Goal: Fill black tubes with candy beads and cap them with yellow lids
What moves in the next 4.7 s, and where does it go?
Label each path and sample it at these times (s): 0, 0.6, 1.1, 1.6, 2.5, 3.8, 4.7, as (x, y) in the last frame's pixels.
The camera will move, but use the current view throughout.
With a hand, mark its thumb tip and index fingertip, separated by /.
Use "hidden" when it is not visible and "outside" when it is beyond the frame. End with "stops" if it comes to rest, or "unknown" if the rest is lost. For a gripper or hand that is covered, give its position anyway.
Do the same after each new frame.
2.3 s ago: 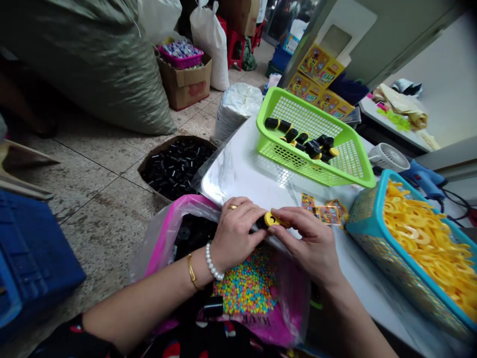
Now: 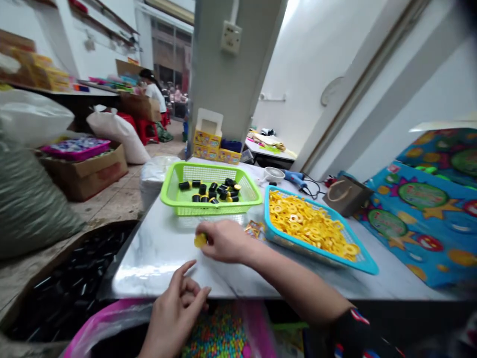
black plastic tube: hidden hidden outside (223, 354) (202, 292) (207, 282) (206, 282)
left hand: (207, 285)/(196, 263) (193, 329)/(192, 339) (202, 322)/(209, 312) outside/(221, 326) (216, 302)/(204, 287) (215, 287)/(210, 271) (217, 289)/(209, 273)

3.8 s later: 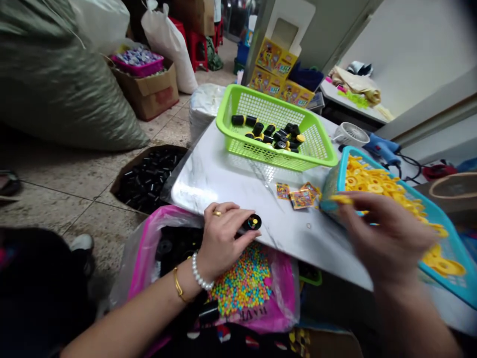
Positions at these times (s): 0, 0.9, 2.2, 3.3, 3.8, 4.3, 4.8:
black plastic tube: (252, 223) (250, 222) (248, 225) (255, 221) (294, 160) hidden hidden
yellow plastic lid: hidden (278, 216) (256, 222) (259, 219) (289, 158) hidden hidden
left hand: (259, 230)/(256, 215) (260, 232)/(255, 216) (255, 219)/(251, 223) (259, 233)/(261, 224) (259, 238)/(251, 221) (255, 241)/(254, 241) (246, 235)/(244, 241)

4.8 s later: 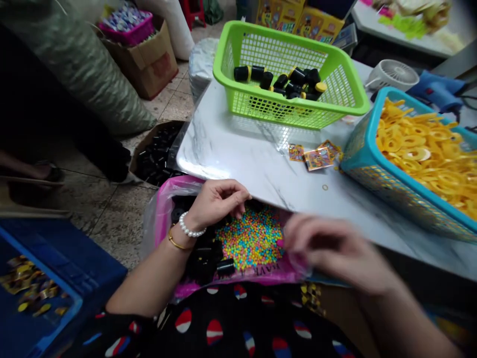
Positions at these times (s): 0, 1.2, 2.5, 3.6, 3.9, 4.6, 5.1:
black plastic tube: hidden (272, 207) (257, 189) (263, 191) (261, 191) stops
yellow plastic lid: hidden (295, 218) (259, 180) (257, 178) (257, 178) (258, 182) (261, 182)
left hand: (251, 193)/(250, 201) (275, 228)/(277, 198) (261, 187)/(257, 173) (261, 180)/(267, 167) (261, 179)/(265, 171) (267, 191)/(266, 175) (259, 194)/(265, 177)

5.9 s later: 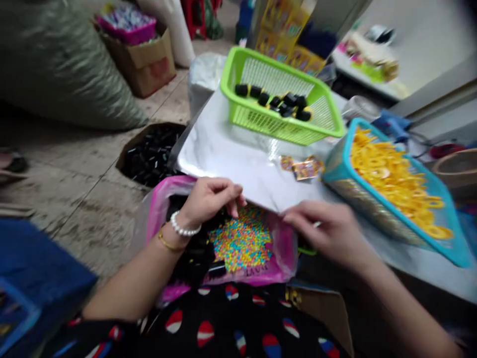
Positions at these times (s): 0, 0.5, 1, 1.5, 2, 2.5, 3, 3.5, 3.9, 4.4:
black plastic tube: hidden (244, 247) (240, 238) (248, 244) (261, 195) (250, 184) (253, 182) (248, 188) (246, 185) (250, 189)
yellow plastic lid: hidden hidden hidden hidden hidden hidden (341, 162) (255, 185) stops
left hand: (244, 188)/(243, 203) (241, 188)/(239, 200) (250, 197)/(245, 204) (252, 203)/(250, 207) (263, 203)/(271, 185) (257, 192)/(257, 176) (256, 189)/(257, 174) (257, 191)/(255, 181) (258, 187)/(256, 180) (262, 192)/(262, 176)
right hand: (291, 211)/(289, 214) (244, 255)/(241, 247) (247, 244)/(237, 231) (252, 248)/(241, 239) (300, 205)/(302, 189) (348, 170)/(352, 172) (343, 157)/(338, 153) (257, 181)/(254, 179) (256, 181)/(258, 183) (258, 179)/(261, 184)

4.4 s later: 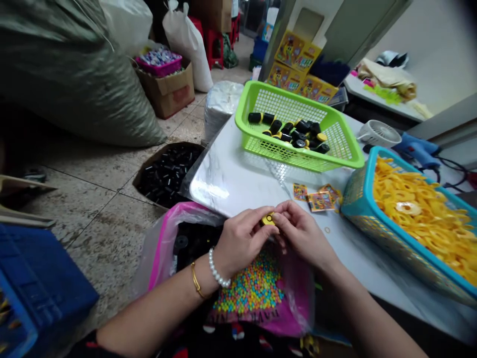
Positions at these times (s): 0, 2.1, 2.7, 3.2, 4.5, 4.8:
black plastic tube: hidden hidden hidden (257, 259) (272, 259) (267, 216)
yellow plastic lid: hidden (300, 283) hidden hidden (287, 271) (294, 245)
left hand: (276, 229)/(276, 210) (245, 235)/(240, 242) (244, 232)/(233, 246) (250, 239)/(247, 244) (278, 285)/(285, 243) (262, 225)/(269, 210)
right hand: (273, 213)/(275, 217) (277, 277)/(276, 282) (235, 259)/(223, 252) (258, 267)/(260, 258) (273, 269)/(273, 251) (283, 228)/(280, 227)

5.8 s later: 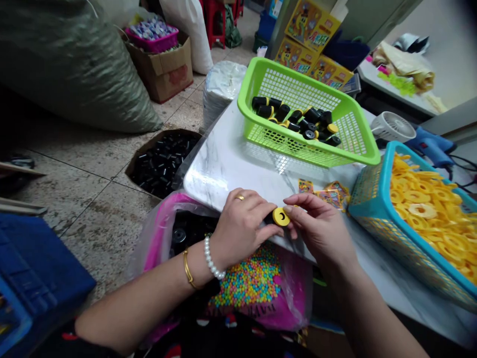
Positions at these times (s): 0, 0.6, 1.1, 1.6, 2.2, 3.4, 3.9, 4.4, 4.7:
black plastic tube: (271, 217) (273, 219) (276, 219) (271, 222) (270, 218) (303, 180) hidden hidden hidden
yellow plastic lid: (281, 217) (283, 215) (283, 213) (280, 220) (276, 215) (312, 176) hidden hidden hidden
left hand: (285, 232)/(280, 208) (290, 229)/(288, 207) (284, 227)/(280, 212) (286, 229)/(280, 216) (280, 228)/(275, 215) (278, 229)/(273, 197) (241, 254)/(230, 272) (235, 237)/(239, 240) (250, 252)/(248, 252)
right hand: (284, 209)/(286, 205) (280, 214)/(284, 205) (268, 215)/(273, 208) (295, 209)/(285, 204) (275, 215)/(277, 209) (306, 182)/(309, 172) (401, 208)/(415, 216) (307, 269)/(296, 254) (230, 245)/(234, 235)

